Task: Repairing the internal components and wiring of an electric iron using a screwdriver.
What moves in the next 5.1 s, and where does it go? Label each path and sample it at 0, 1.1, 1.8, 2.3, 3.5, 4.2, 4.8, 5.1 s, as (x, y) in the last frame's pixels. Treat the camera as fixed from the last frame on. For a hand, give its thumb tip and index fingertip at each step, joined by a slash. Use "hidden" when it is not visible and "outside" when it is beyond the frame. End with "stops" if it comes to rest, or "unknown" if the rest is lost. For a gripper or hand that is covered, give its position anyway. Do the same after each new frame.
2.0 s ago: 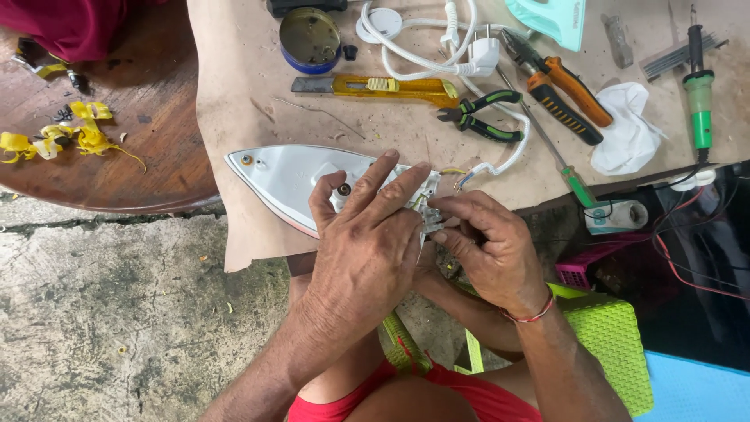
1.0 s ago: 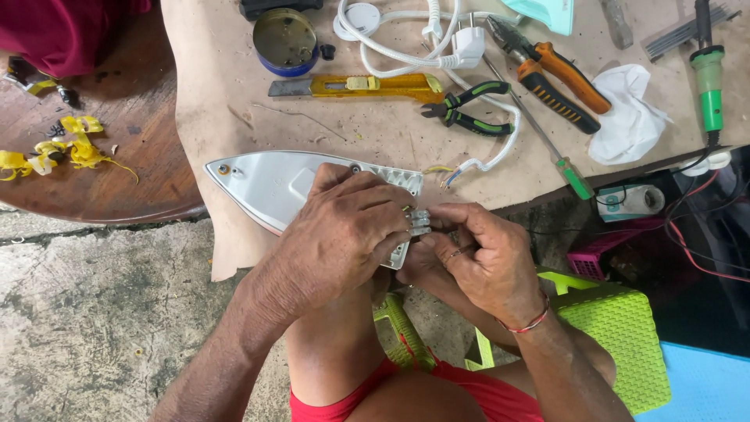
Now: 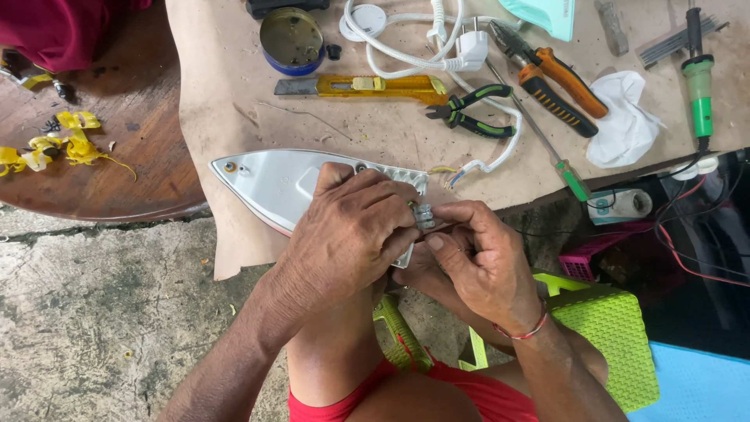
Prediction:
right hand: (434, 241)/(437, 216) (475, 213)/(491, 208) (465, 211)/(461, 207) (451, 214)/(468, 212) (498, 219)/(473, 220) (437, 228)/(429, 205) (433, 229)/(426, 205) (434, 228)/(420, 207)

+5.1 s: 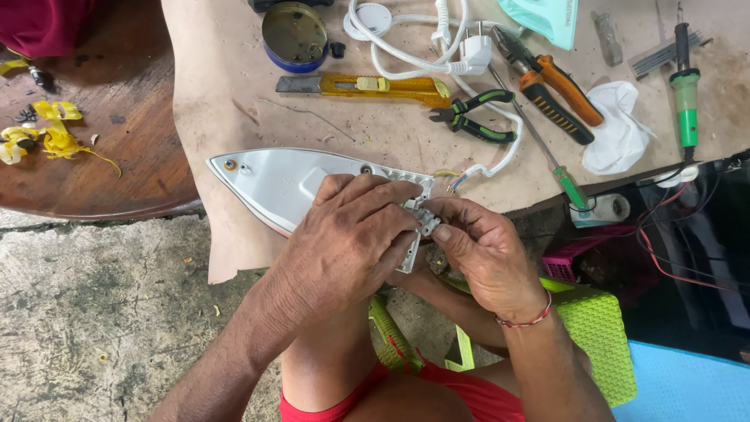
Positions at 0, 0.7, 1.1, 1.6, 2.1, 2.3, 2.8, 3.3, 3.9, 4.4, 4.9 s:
small thin metal screwdriver: hidden hidden (471, 245) (472, 243) (471, 246) (469, 246) (489, 235) (512, 223) (479, 225) (468, 232) (467, 232)
left hand: (412, 231)/(409, 230) (414, 225)/(414, 220) (415, 229)/(413, 232) (414, 234)/(407, 235) (423, 236)/(409, 241) (426, 238)/(406, 241) (434, 254)/(406, 241) (433, 240)/(406, 233) (426, 239)/(404, 236) stops
right hand: (437, 231)/(422, 210) (429, 246)/(434, 216) (431, 255)/(433, 224) (435, 252)/(435, 221) (431, 255)/(434, 225) (432, 255)/(432, 224) (431, 249)/(425, 217) (508, 236)/(484, 229) (486, 222)/(484, 220) (460, 234)/(461, 223) (455, 234)/(441, 224)

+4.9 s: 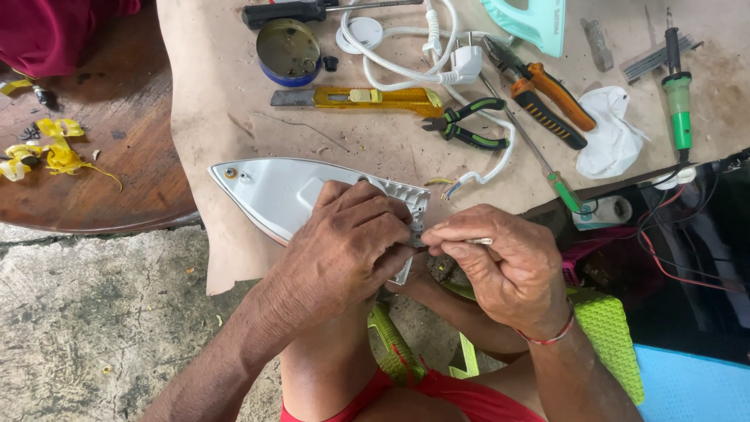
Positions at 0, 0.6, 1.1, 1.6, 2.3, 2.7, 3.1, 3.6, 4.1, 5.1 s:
left hand: (418, 243)/(399, 244) (418, 242)/(398, 243) (418, 242)/(398, 246) (418, 239)/(389, 246) (412, 246)/(404, 244) (395, 245)/(406, 240) (371, 258)/(389, 236) (399, 244)/(403, 243) (400, 247)/(399, 245) (424, 243)/(420, 228)
right hand: (447, 243)/(433, 233) (437, 234)/(438, 226) (443, 233)/(444, 228) (438, 228)/(451, 224) (417, 247)/(414, 213) (423, 250)/(418, 221) (421, 249)/(418, 219) (421, 249)/(416, 220) (426, 249)/(417, 236) (434, 244)/(427, 221)

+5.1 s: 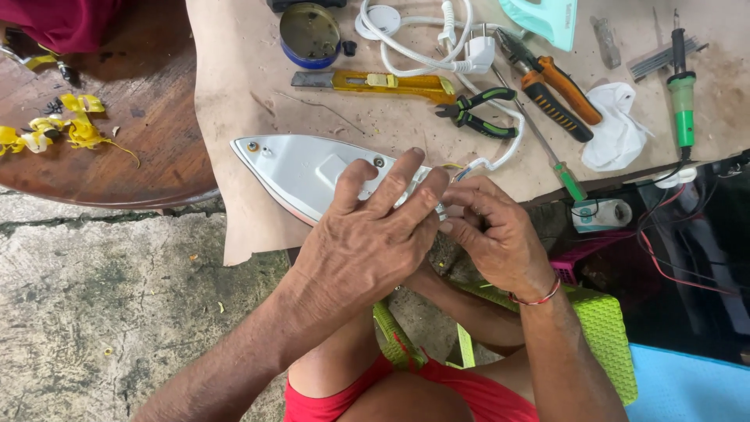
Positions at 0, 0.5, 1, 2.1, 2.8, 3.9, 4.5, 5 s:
small thin metal screwdriver: hidden hidden hidden hidden hidden (494, 230) (476, 221) (472, 216)
left hand: (437, 214)/(433, 201) (432, 206)/(430, 208) (429, 207)/(418, 223) (419, 206)/(412, 219) (420, 210)/(426, 207) (426, 214)/(425, 207) (419, 216)/(424, 208) (420, 216)/(424, 206)
right hand: (444, 223)/(437, 200) (449, 222)/(440, 192) (446, 224)/(440, 199) (444, 220)/(432, 197) (447, 221)/(435, 193) (490, 234)/(507, 225) (473, 222)/(491, 217) (467, 213)/(465, 209)

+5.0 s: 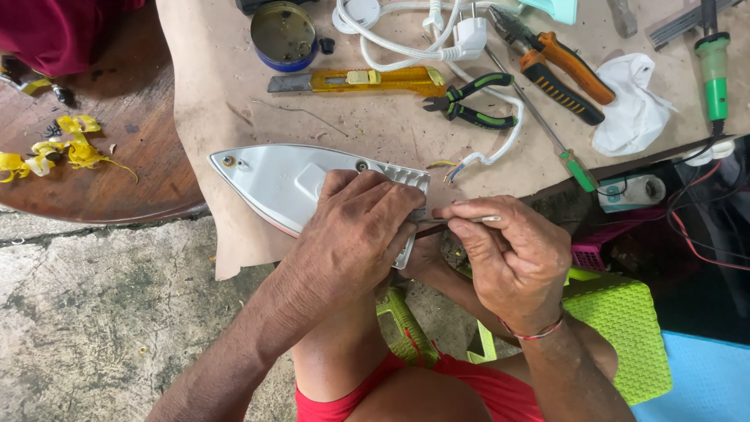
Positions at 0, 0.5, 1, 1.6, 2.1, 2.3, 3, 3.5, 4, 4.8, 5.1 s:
small thin metal screwdriver: (461, 219) (457, 227) (461, 224) (502, 221) hidden hidden hidden hidden hidden hidden hidden
left hand: (409, 219)/(412, 208) (409, 214)/(408, 209) (411, 220)/(410, 209) (417, 220)/(411, 206) (420, 225)/(405, 215) (407, 230)/(402, 212) (399, 223)/(402, 210) (397, 216)/(398, 221) (400, 216)/(396, 230) (422, 237)/(408, 221) (414, 227)/(406, 227)
right hand: (455, 216)/(453, 211) (447, 230)/(447, 219) (453, 226)/(464, 201) (507, 225)/(502, 207) (430, 225)/(419, 194) (426, 228)/(421, 192) (426, 215)/(424, 187) (431, 217)/(428, 192) (433, 218)/(426, 196) (432, 223)/(428, 204) (432, 225)/(427, 207)

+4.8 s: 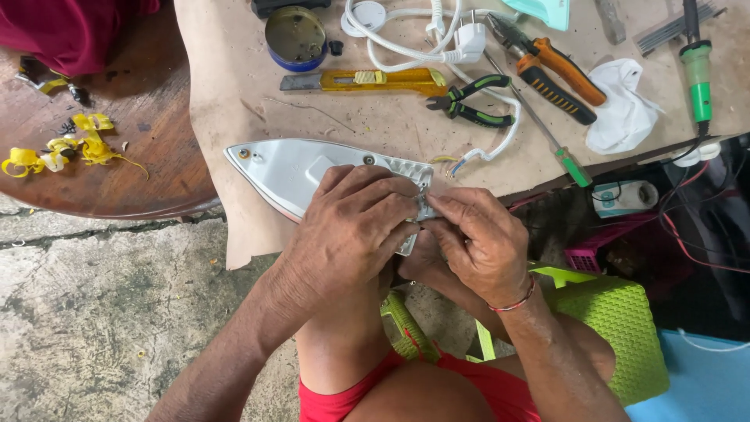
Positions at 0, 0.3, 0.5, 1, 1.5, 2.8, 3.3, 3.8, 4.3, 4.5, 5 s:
small thin metal screwdriver: hidden hidden hidden (487, 229) (461, 214) (463, 210) (465, 218) (464, 219) (463, 220) (465, 219) hidden
left hand: (428, 224)/(414, 210) (420, 214)/(412, 215) (414, 217)/(407, 206) (402, 210)/(413, 204) (397, 208)/(412, 204) (399, 213)/(408, 207) (398, 213)/(409, 210) (399, 214)/(410, 209) (407, 213)/(409, 211) (408, 213)/(409, 210) (393, 219)/(405, 198)
right hand: (435, 214)/(433, 195) (436, 216)/(432, 198) (453, 232)/(454, 198) (483, 248)/(485, 232) (483, 206)/(478, 195) (456, 212)/(476, 203) (447, 220)/(466, 211) (448, 219)/(459, 214) (444, 220)/(454, 214) (443, 220)/(454, 212) (425, 226)/(421, 185)

